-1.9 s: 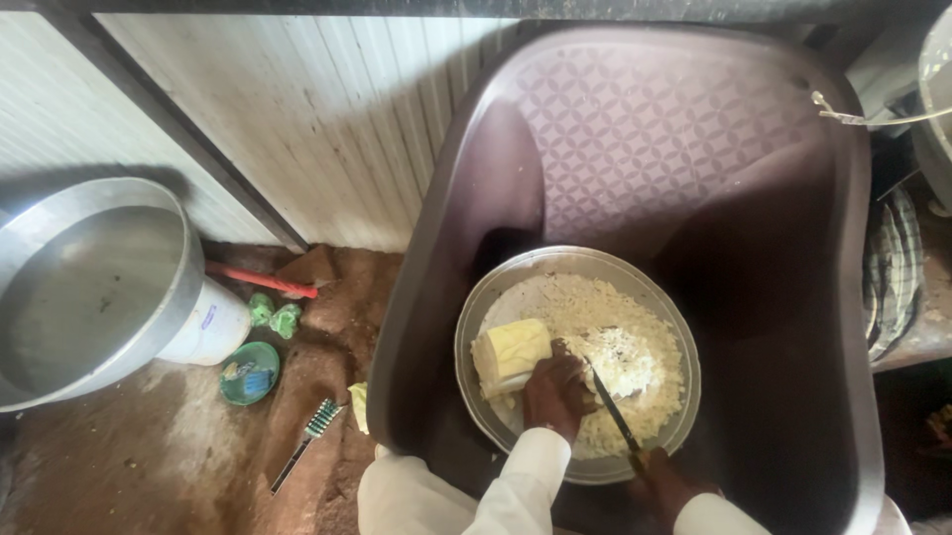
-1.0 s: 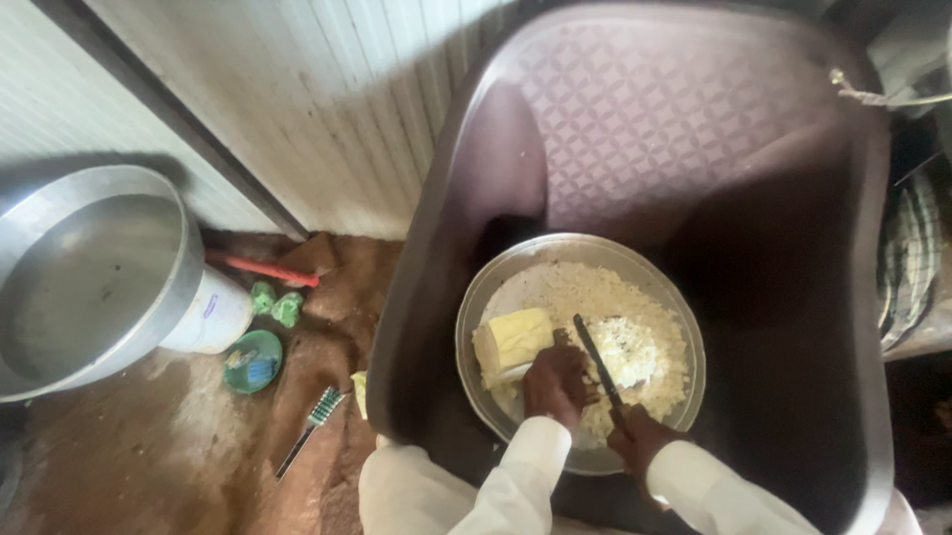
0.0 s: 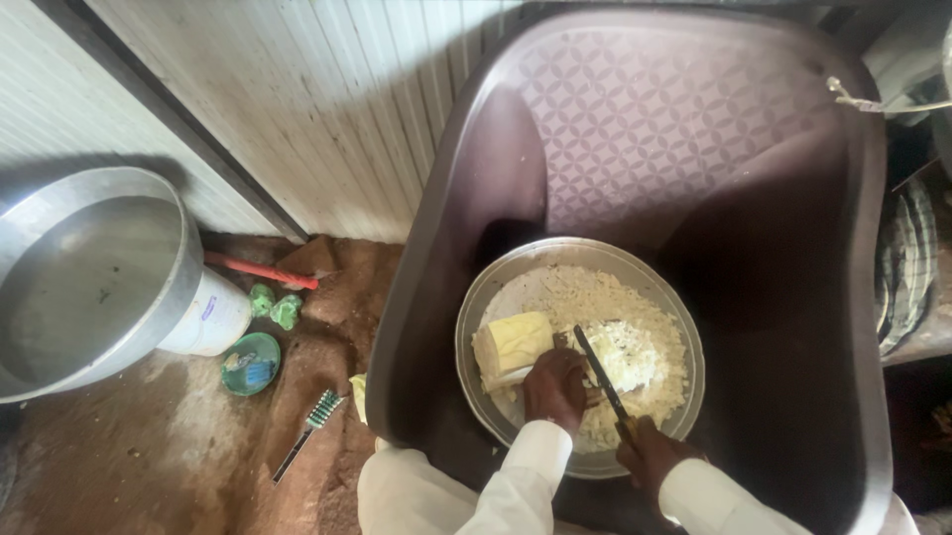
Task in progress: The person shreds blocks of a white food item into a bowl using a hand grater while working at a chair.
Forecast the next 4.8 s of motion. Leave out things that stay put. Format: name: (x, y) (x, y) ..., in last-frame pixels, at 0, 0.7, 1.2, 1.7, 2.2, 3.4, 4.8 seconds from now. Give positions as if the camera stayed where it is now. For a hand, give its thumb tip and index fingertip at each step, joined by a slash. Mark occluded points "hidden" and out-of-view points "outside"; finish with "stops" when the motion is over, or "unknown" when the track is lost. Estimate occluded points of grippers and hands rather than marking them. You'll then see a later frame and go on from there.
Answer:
kitchen knife with dark blade: (611, 395) (604, 398) (647, 403) (700, 424) (694, 426) (665, 419) (684, 431)
bunch of white vegetable shreds: (585, 372) (589, 365) (607, 360) (655, 362) (652, 361) (644, 357) (653, 356)
left hand: (572, 368)/(581, 361) (577, 369)/(584, 367) (597, 377)/(595, 356) (613, 361)/(671, 320) (614, 364)/(663, 352) (637, 382)/(632, 335) (645, 384)/(658, 335)
right hand: (618, 445)/(629, 448) (617, 458)/(634, 438) (681, 445)/(664, 456) (708, 496)/(702, 480) (701, 503)/(693, 484) (667, 488)/(666, 465) (681, 498)/(687, 471)

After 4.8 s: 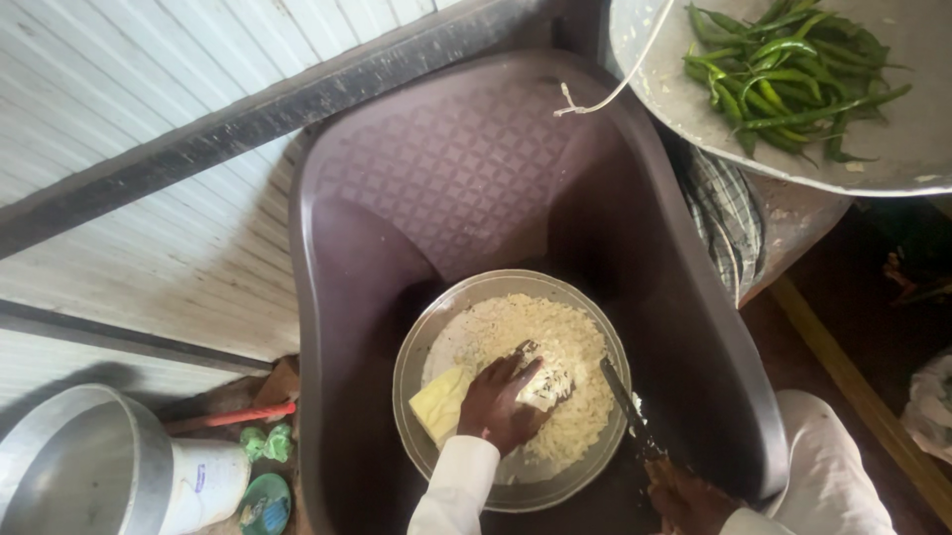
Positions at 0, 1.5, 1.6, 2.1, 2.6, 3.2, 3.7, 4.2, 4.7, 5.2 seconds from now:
kitchen knife with dark blade: (632, 419) (641, 421) (641, 423) (642, 425) (599, 409) (574, 395) (588, 413) (560, 390) (575, 403) (561, 385)
bunch of white vegetable shreds: (541, 379) (523, 376) (521, 377) (530, 381) (531, 379) (528, 386) (520, 384) (515, 383) stops
left hand: (545, 407)/(538, 357) (580, 376)/(579, 374) (576, 375)/(581, 372) (520, 359)/(534, 355) (541, 405)/(513, 354) (538, 405)/(518, 369) (526, 397)/(507, 363) (518, 394)/(498, 364) stops
right hand: (650, 486)/(652, 455) (663, 491)/(664, 475) (663, 491)/(663, 476) (667, 490)/(667, 479) (615, 467)/(614, 462) (583, 439)/(583, 435) (610, 476)/(616, 450) (572, 433)/(573, 434) (593, 464)/(600, 450) (578, 431)/(582, 436)

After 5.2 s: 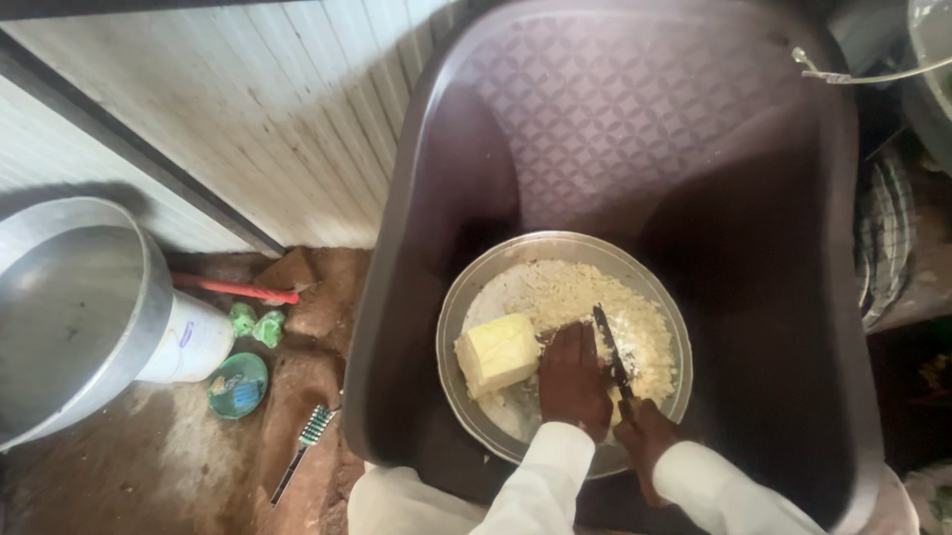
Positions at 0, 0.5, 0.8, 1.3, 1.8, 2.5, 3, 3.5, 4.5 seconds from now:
right hand: (625, 419)/(624, 425) (652, 432)/(633, 427) (636, 429)/(627, 423) (625, 421)/(621, 418) (629, 448)/(649, 432) (626, 437)/(623, 427) (627, 433)/(625, 422) (614, 424)/(641, 422) (619, 444)/(634, 441)

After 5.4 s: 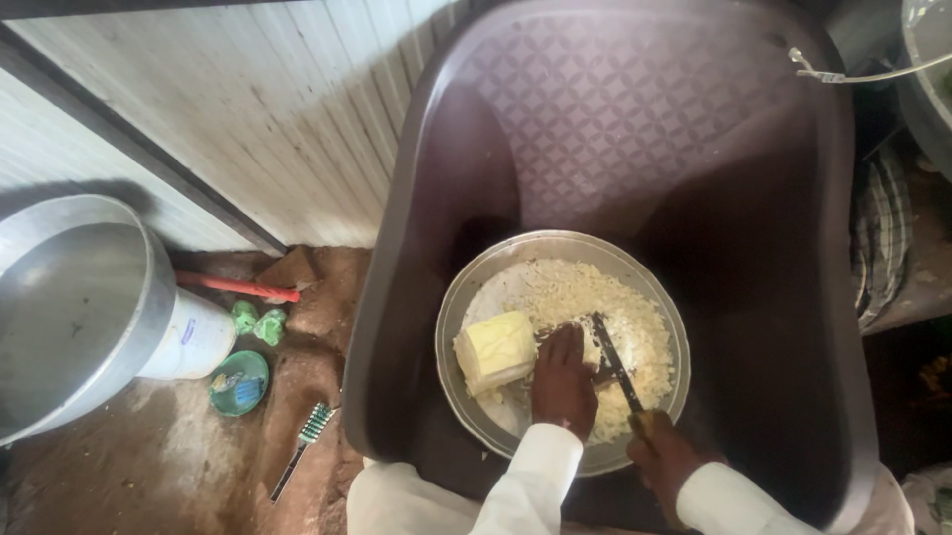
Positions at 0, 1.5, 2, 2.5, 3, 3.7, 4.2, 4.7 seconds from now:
right hand: (637, 451)/(644, 441) (624, 420)/(616, 426) (613, 430)/(614, 424) (646, 446)/(663, 438) (618, 439)/(620, 428) (652, 458)/(654, 441) (621, 441)/(627, 439) (649, 426)/(639, 448)

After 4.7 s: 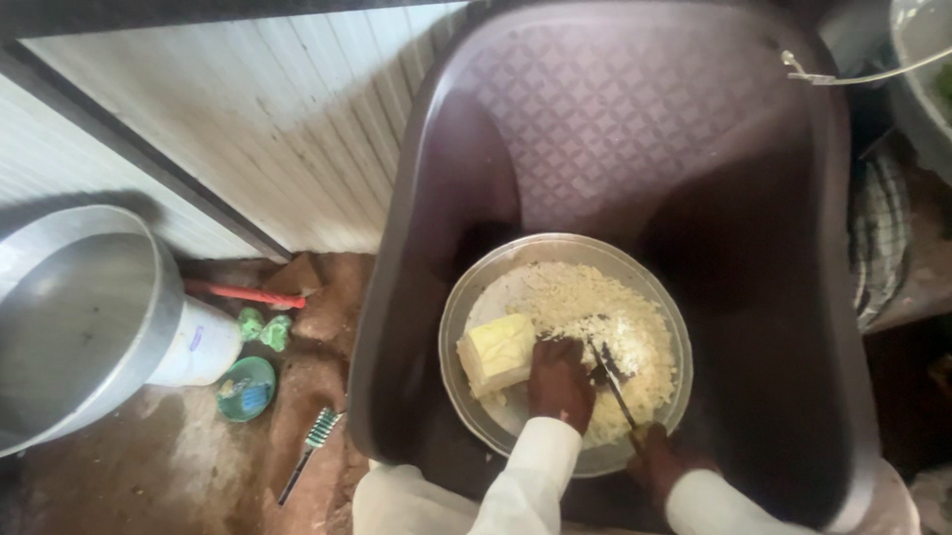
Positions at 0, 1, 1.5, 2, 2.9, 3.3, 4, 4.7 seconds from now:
kitchen knife with dark blade: (617, 398) (608, 389) (613, 391) (601, 390) (604, 381) (622, 397) (603, 384) (618, 388)
bunch of white vegetable shreds: (585, 357) (581, 355) (582, 358) (574, 353) (576, 346) stops
right hand: (651, 428)/(641, 451) (621, 421)/(643, 423) (625, 445)/(621, 442) (631, 412)/(616, 438) (615, 430)/(624, 429) (656, 428)/(644, 460) (610, 439)/(624, 440) (626, 449)/(631, 436)

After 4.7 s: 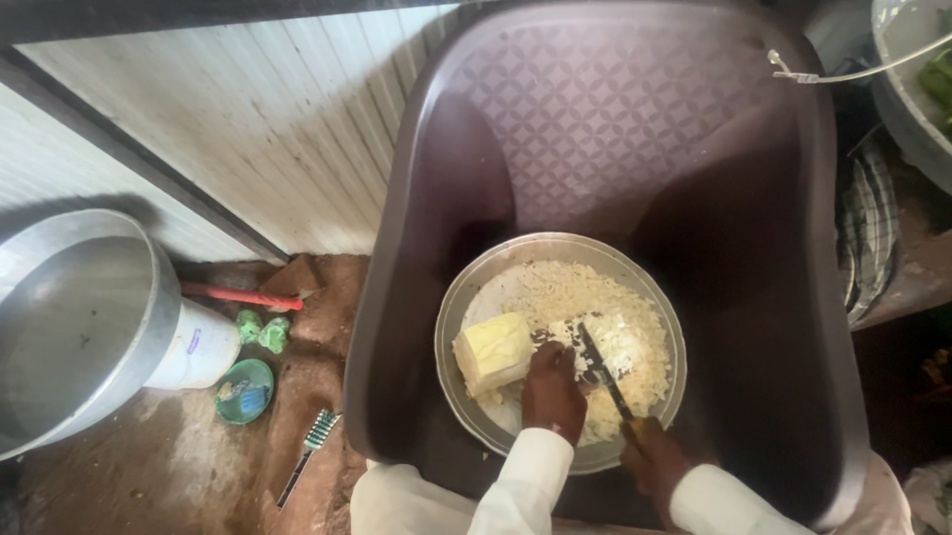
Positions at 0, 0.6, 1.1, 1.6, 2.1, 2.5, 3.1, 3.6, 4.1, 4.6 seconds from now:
kitchen knife with dark blade: (613, 389) (600, 391) (609, 395) (604, 398) (600, 406) (630, 407) (632, 406) (609, 387) (598, 378) (623, 401)
bunch of white vegetable shreds: (568, 343) (562, 336) (568, 342) (567, 341) (563, 343) (578, 343) (591, 351) (582, 354) stops
left hand: (567, 379)/(572, 352) (571, 372)/(572, 354) (572, 387)/(574, 358) (569, 377)/(576, 364) (568, 370)/(574, 363) (584, 371)/(585, 362) (579, 362)/(590, 336) (579, 370)/(572, 336) (572, 369)/(575, 350) (570, 381)/(575, 355)
right hand: (622, 450)/(627, 438) (618, 429)/(629, 432) (621, 460)/(625, 446) (614, 461)/(618, 447) (627, 431)/(611, 443) (647, 474)/(649, 462) (642, 469)/(639, 462) (610, 444)/(617, 436) (599, 431)/(619, 426) (636, 463)/(641, 456)

